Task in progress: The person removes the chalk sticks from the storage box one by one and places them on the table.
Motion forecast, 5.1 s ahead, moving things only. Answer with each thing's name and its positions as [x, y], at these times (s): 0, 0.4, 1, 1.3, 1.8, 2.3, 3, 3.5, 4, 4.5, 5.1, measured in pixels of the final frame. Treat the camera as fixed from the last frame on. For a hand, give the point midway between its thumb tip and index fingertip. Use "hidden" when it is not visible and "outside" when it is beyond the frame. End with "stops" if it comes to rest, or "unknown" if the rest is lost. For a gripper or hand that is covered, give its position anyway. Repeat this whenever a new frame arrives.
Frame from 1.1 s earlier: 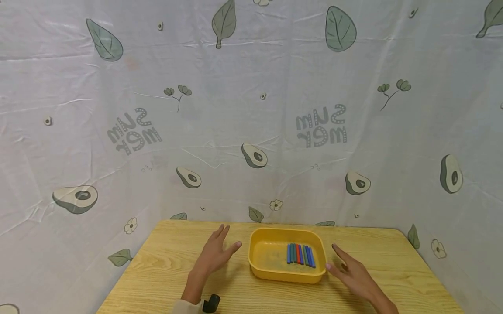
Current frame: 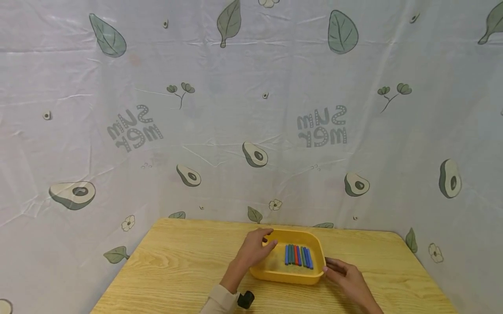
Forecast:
light blue chalk stick: [287, 255] [287, 255] [287, 255] [287, 255] [287, 254] [287, 255] [270, 237] [254, 233] [237, 236] [221, 240] [221, 253]
left hand: [281, 236] [287, 237] [291, 241] [293, 245] [294, 251] [292, 253] [276, 234] [259, 230] [243, 232] [226, 236] [225, 250]

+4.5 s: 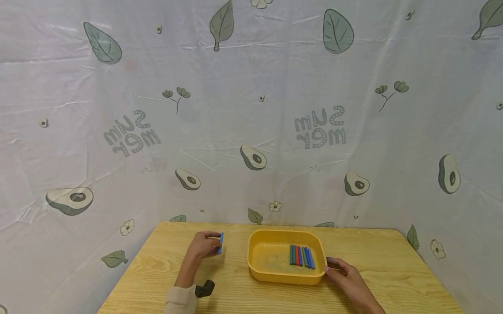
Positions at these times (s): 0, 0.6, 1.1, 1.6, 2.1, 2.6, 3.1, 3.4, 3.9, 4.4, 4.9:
light blue chalk stick: [221, 243] [220, 256] [221, 261] stops
left hand: [226, 239] [225, 253] [226, 257] [227, 259] [228, 253] [239, 241] [261, 233] [271, 234] [283, 239] [294, 245] [298, 249]

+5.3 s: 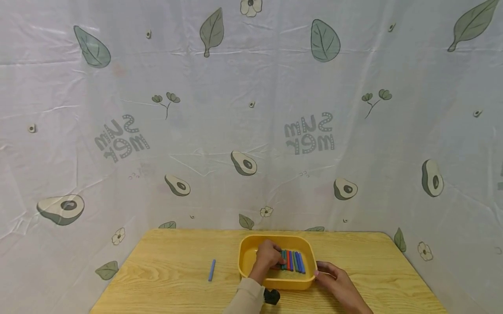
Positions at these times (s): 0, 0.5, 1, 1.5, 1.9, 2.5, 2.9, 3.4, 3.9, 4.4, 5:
green chalk stick: [282, 261] [282, 260] [282, 260] [281, 257] [274, 247] [253, 237] [235, 239] [216, 249] [207, 259] [206, 266] [208, 268]
left hand: [288, 256] [287, 259] [288, 259] [286, 255] [279, 244] [259, 234] [239, 237] [221, 246] [211, 256] [210, 262] [211, 264]

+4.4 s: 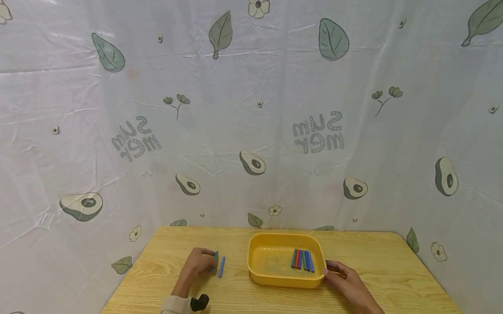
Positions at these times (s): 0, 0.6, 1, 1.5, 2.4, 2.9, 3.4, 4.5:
left hand: [219, 260] [220, 262] [220, 261] [228, 253] [263, 237] [281, 239] [291, 241] [300, 256]

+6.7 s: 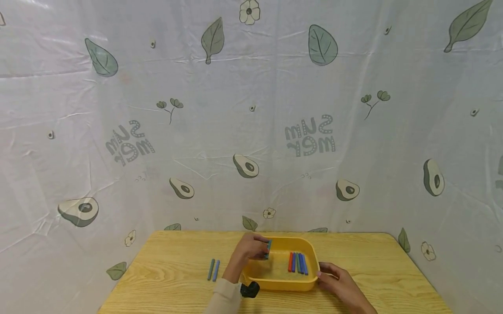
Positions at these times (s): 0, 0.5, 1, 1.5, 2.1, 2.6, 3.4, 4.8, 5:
teal green chalk stick: [268, 249] [254, 246] [245, 247] [233, 249] [217, 255] [208, 261] [207, 265] stops
left hand: [274, 247] [260, 243] [251, 244] [239, 246] [221, 252] [212, 259] [210, 264] [217, 256] [222, 253]

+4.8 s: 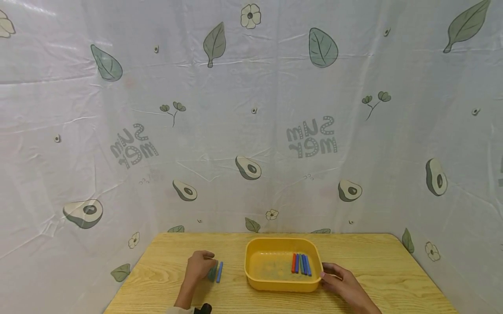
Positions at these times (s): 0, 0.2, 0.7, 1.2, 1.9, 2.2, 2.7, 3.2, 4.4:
left hand: [220, 258] [225, 255] [240, 247] [254, 242] [272, 245] [280, 247] [288, 253] [297, 257] [300, 260]

